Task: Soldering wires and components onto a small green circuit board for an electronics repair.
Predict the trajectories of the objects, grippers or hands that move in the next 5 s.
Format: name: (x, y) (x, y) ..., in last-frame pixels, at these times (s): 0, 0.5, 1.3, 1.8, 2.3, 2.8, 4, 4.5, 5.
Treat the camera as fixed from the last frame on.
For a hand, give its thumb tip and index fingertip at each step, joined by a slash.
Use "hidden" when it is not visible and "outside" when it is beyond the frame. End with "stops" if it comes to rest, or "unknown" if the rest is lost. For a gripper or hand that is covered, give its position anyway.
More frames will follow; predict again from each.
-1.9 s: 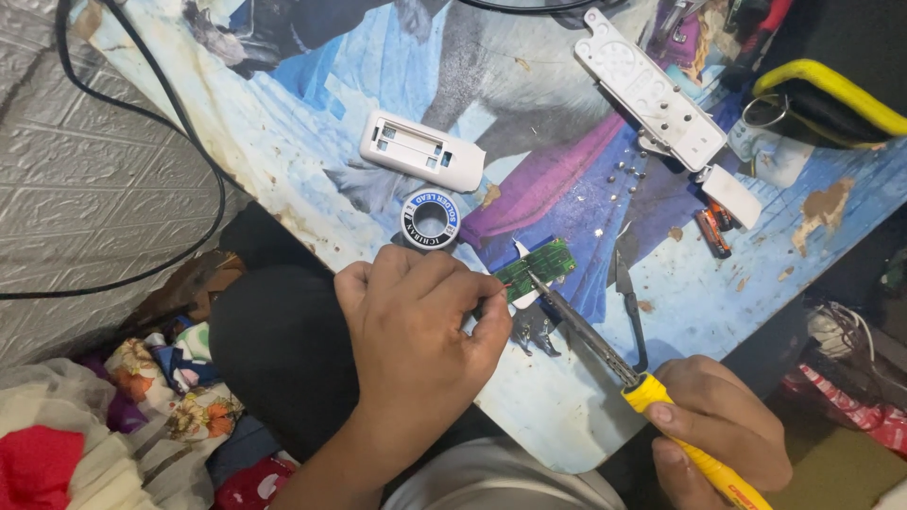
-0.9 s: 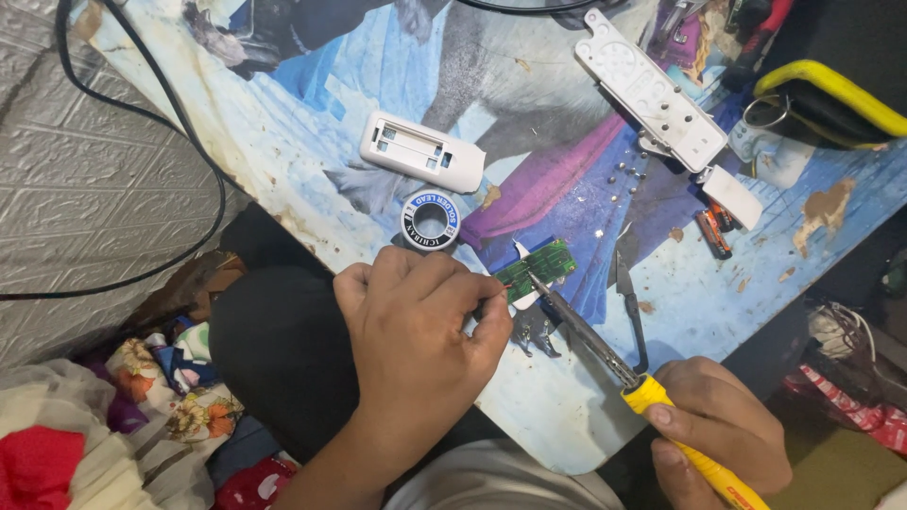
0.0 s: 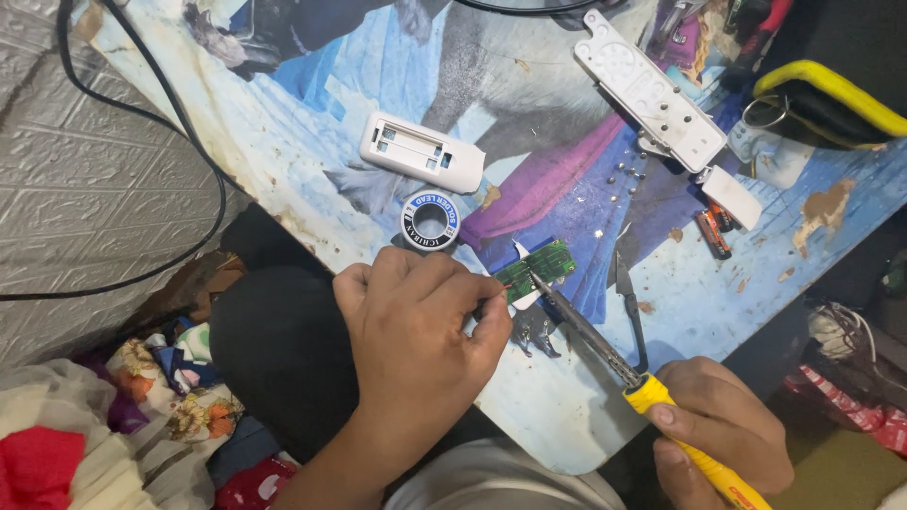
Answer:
yellow soldering iron: (645, 392) (647, 391) (647, 391) (653, 393) (658, 395) (666, 393) (333, 265) (276, 140) (282, 134)
green circuit board: (533, 271) (533, 271) (533, 271) (533, 271) (536, 274) (536, 274) (515, 285) stops
thin red wire: hidden hidden hidden (509, 283) (505, 284) (505, 285) (418, 355) stops
black-handled blade tool: (629, 295) (629, 295) (629, 295) (629, 295) (629, 295) (629, 295) (629, 295) (634, 289) (653, 310)
left hand: (490, 288)/(491, 306) (491, 289)/(492, 304) (489, 288)/(493, 304) (489, 289)/(494, 302) (491, 291)/(493, 290) (504, 293)/(498, 276) (381, 316)/(390, 292) (286, 196)/(252, 186) (302, 196)/(241, 159)
right hand: (672, 442)/(656, 410) (672, 438)/(657, 409) (672, 438)/(657, 407) (681, 439)/(667, 408) (685, 440)/(674, 410) (690, 438)/(684, 406) (533, 377)/(530, 335) (625, 303)/(637, 266) (650, 316)/(652, 278)

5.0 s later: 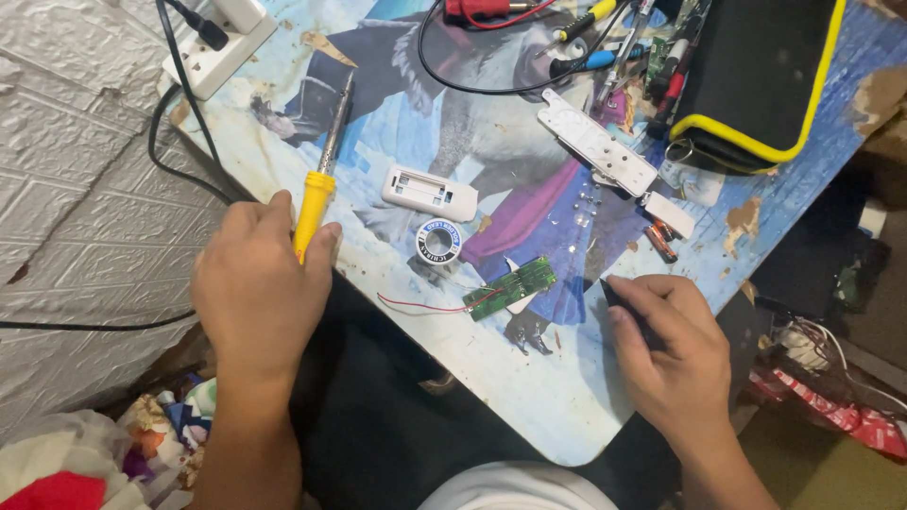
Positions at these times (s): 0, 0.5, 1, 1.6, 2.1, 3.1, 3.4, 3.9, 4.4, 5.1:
yellow soldering iron: (319, 184) (321, 184) (309, 207) (287, 224) (280, 221) (284, 222) (265, 208) (245, 190) (347, 205) (246, 195)
thin red wire: (441, 309) (482, 295) (439, 316) (439, 316) (439, 316) (439, 316) (439, 316) (439, 316) (439, 316) (473, 310)
white remote casing with battery compartment: (429, 193) (429, 193) (429, 193) (429, 193) (429, 193) (406, 201) (424, 170) (427, 171) stops
black-handled blade tool: (618, 302) (585, 333) (566, 336) (569, 336) (569, 334) (484, 218) (493, 207) (508, 188) (585, 235) (575, 322)
left hand: (331, 233)/(284, 206) (475, 307)/(466, 298) (300, 235)/(288, 209) (294, 255)/(252, 225) (319, 236)/(307, 224) (248, 246)/(239, 193) (227, 225)/(243, 192) (227, 216)/(214, 182) (344, 239)/(319, 190) (510, 312)/(501, 293)
right hand: (618, 311)/(615, 279) (565, 322)/(562, 312) (547, 329)/(545, 318) (549, 329)/(550, 318) (548, 331)/(548, 318) (491, 224)/(458, 196) (491, 195)/(467, 166) (515, 203)/(486, 157) (579, 261)/(566, 213) (567, 319)/(567, 314)

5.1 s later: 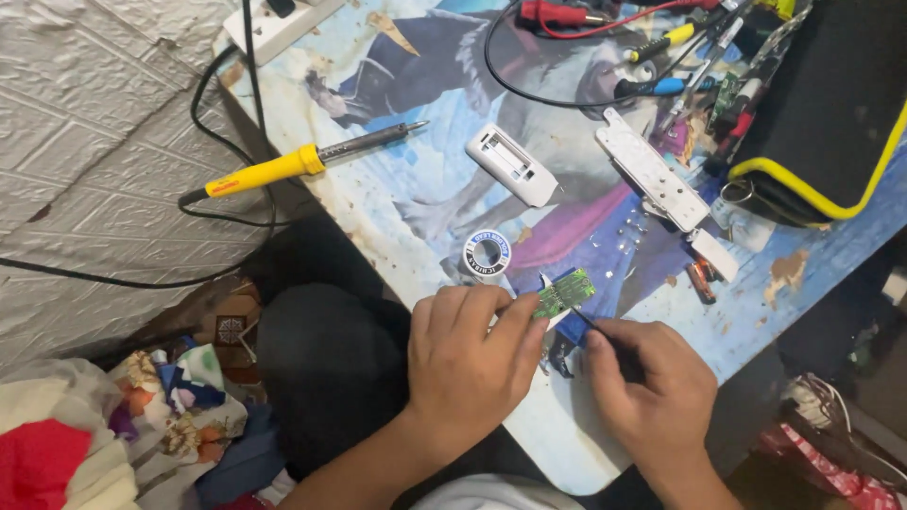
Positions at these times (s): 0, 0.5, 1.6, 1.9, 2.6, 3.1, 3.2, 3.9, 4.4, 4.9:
thin red wire: (501, 314) (523, 311) (525, 310) hidden hidden hidden hidden hidden hidden hidden
black-handled blade tool: (607, 337) (582, 346) (564, 327) (561, 324) (560, 322) (564, 327) (590, 343) (563, 327) stops
left hand: (544, 321)/(535, 300) (546, 322)/(518, 289) (545, 320)/(520, 296) stops
right hand: (598, 334)/(598, 328) (568, 334)/(569, 325) (564, 333)/(568, 324) (562, 331)/(568, 325) (561, 331)/(566, 323) (565, 335)/(569, 326) (580, 335)/(582, 326) (567, 331)/(567, 324) stops

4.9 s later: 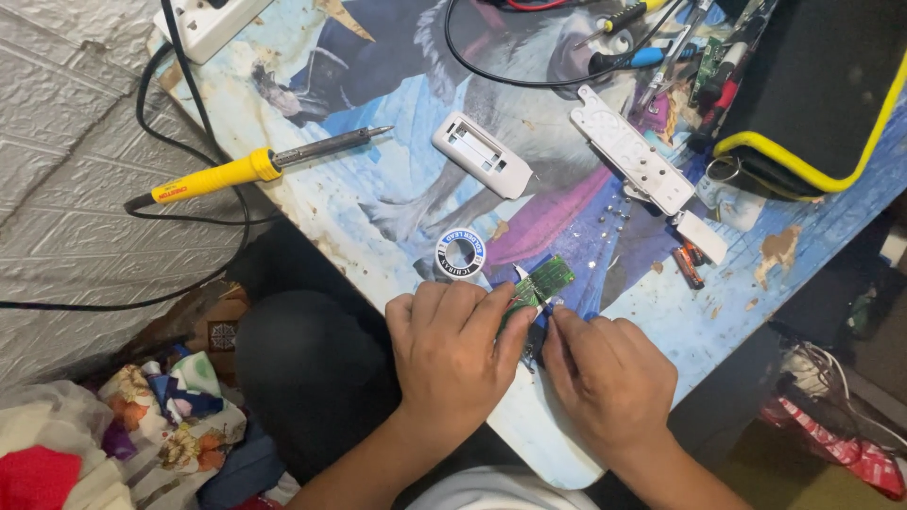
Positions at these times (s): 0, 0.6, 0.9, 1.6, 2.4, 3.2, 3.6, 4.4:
black-handled blade tool: (551, 316) (556, 323) (553, 316) (610, 300) (603, 303) (611, 299) (642, 301) (589, 354)
right hand: (553, 322)/(561, 319) (556, 326)/(561, 319) (556, 323)/(560, 315) (591, 311)/(604, 279) (563, 306)/(608, 306) (558, 323)/(610, 303) (651, 318)/(639, 292) (572, 342)/(569, 328)

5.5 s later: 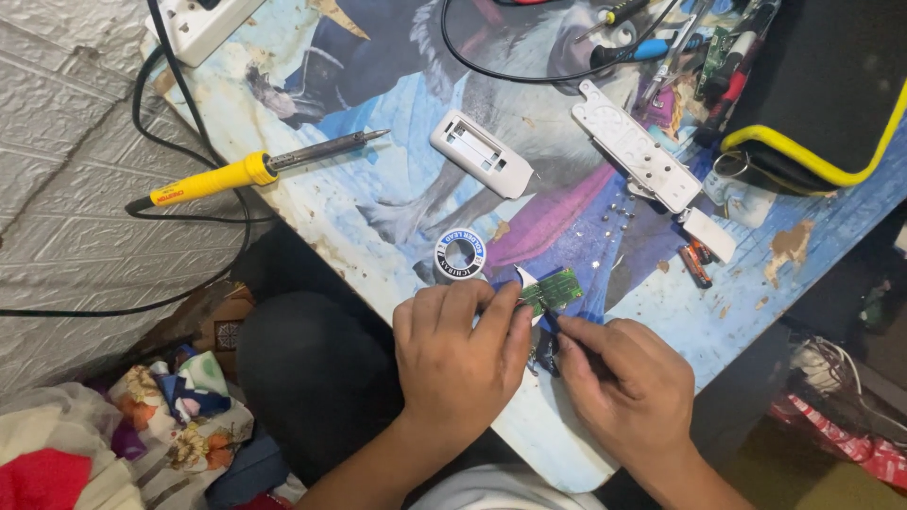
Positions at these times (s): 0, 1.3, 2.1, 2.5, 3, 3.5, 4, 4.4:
yellow soldering iron: (259, 169) (259, 169) (368, 325) (655, 379) (649, 434) (645, 430) (634, 422) (631, 418)
solder spool with blue label: (459, 254) (459, 254) (459, 254) (459, 254) (460, 252) (478, 243) (486, 233) (488, 233)
left hand: (526, 307)/(517, 286) (367, 244)/(361, 217) (387, 367)/(339, 324) (524, 409)/(551, 387) (461, 265)/(464, 279) (494, 268)/(482, 276) (507, 261)/(490, 267) (507, 259)/(491, 268)
right hand: (568, 341)/(562, 323) (581, 360)/(583, 341) (546, 401)/(547, 390) (586, 418)/(607, 395) (667, 474)/(656, 449) (678, 484)/(654, 444) (665, 472)/(640, 434) (662, 467)/(637, 431)

